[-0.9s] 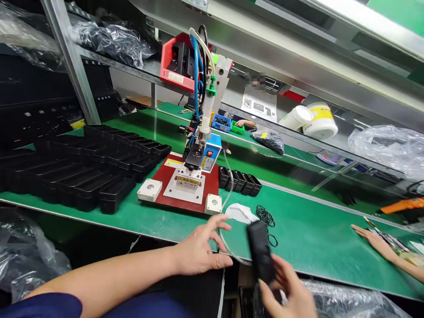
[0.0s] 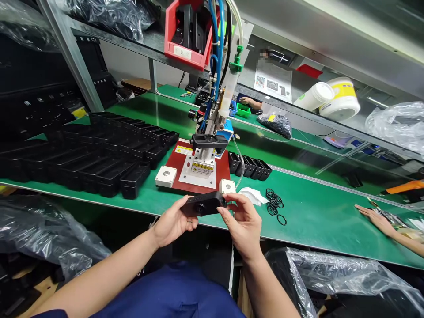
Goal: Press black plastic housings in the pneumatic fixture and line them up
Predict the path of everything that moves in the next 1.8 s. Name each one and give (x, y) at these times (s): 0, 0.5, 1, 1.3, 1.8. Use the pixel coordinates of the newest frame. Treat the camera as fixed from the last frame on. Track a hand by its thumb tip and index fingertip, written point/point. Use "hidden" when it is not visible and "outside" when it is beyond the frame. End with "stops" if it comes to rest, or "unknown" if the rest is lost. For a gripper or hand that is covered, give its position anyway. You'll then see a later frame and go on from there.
black plastic housing: (205, 204) (202, 199) (215, 136) (203, 164) (211, 167)
left hand: (190, 197)/(199, 201) (197, 203)/(197, 186) (209, 135)/(204, 122) (194, 157)/(196, 151) (214, 168)/(214, 157)
right hand: (220, 208)/(226, 197) (211, 207)/(214, 190) (221, 141)/(222, 131) (208, 176)/(213, 161) (219, 163)/(216, 157)

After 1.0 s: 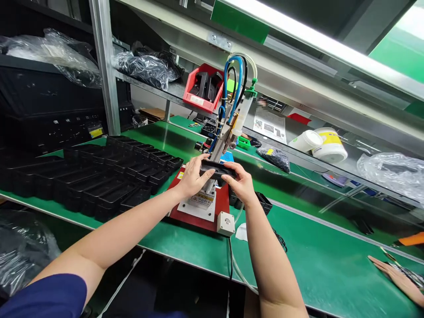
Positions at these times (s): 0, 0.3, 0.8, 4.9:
black plastic bracket: (213, 174) (213, 174) (213, 174) (210, 232)
black plastic housing: (218, 170) (205, 198) (212, 201) (209, 240)
left hand: (213, 169)/(209, 156) (198, 190)/(199, 182) (215, 202)/(216, 190) (206, 228)/(202, 219)
right hand: (223, 176)/(224, 166) (208, 210)/(215, 196) (220, 198)/(218, 191) (237, 225)/(226, 214)

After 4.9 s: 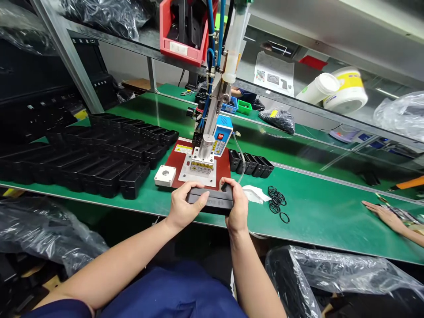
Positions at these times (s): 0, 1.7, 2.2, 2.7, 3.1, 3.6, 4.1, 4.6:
black plastic housing: (210, 203) (275, 169) stops
black plastic bracket: hidden hidden hidden (73, 227) (172, 220) (179, 219) (180, 219) (186, 213)
right hand: (237, 187)/(226, 178) (283, 180)/(282, 183) unknown

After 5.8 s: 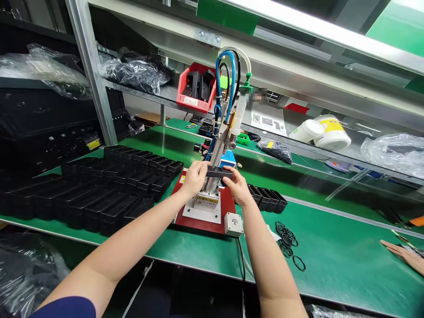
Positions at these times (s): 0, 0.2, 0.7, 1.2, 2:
left hand: (206, 163)/(211, 163) (204, 166)/(210, 164) (208, 163)/(213, 161) (204, 166)/(210, 166) (156, 263)/(160, 259)
right hand: (223, 177)/(225, 166) (222, 179)/(224, 169) (224, 178)/(225, 168) (221, 183)/(223, 172) (282, 235)/(278, 234)

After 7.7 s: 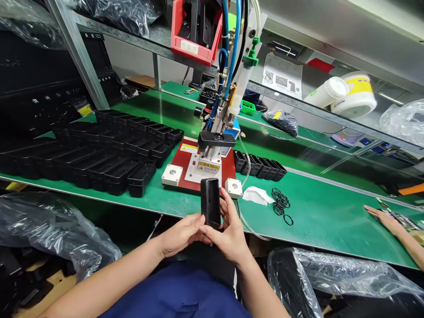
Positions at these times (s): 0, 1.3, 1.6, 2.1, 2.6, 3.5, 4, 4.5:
black plastic bracket: (217, 140) (217, 140) (218, 140) (221, 141) (221, 143) (224, 161) hidden hidden
black plastic housing: (210, 202) (213, 178) (224, 132) (222, 134) (221, 135) (225, 167) (229, 194) (215, 187)
left hand: (206, 217)/(218, 223) (202, 170)/(201, 160) (217, 122)/(212, 118) (210, 123)/(215, 124) (209, 126)/(214, 125) (227, 181)/(231, 158) (227, 207)/(228, 184) (233, 193)/(223, 181)
right hand: (202, 226)/(221, 189) (218, 191)/(229, 166) (228, 140)/(233, 126) (239, 128)/(230, 129) (239, 132)/(230, 131) (244, 158)/(231, 155) (236, 173)/(232, 188) (248, 197)/(251, 177)

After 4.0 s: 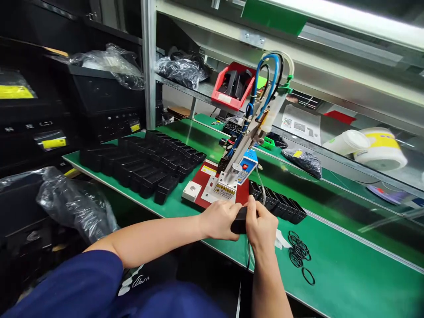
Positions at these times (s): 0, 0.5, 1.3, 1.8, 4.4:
black plastic bracket: hidden hidden (249, 235) (262, 236) hidden
black plastic housing: (241, 220) (229, 210) (251, 227) (267, 230) hidden
left hand: (237, 234)/(241, 211) (245, 219)/(236, 206) (247, 227)/(251, 228) (249, 242)/(248, 232) outside/(1, 240)
right hand: (250, 199)/(244, 214) (259, 224)/(263, 207) (252, 242)/(260, 235) (273, 246)/(277, 241) (185, 228)/(185, 224)

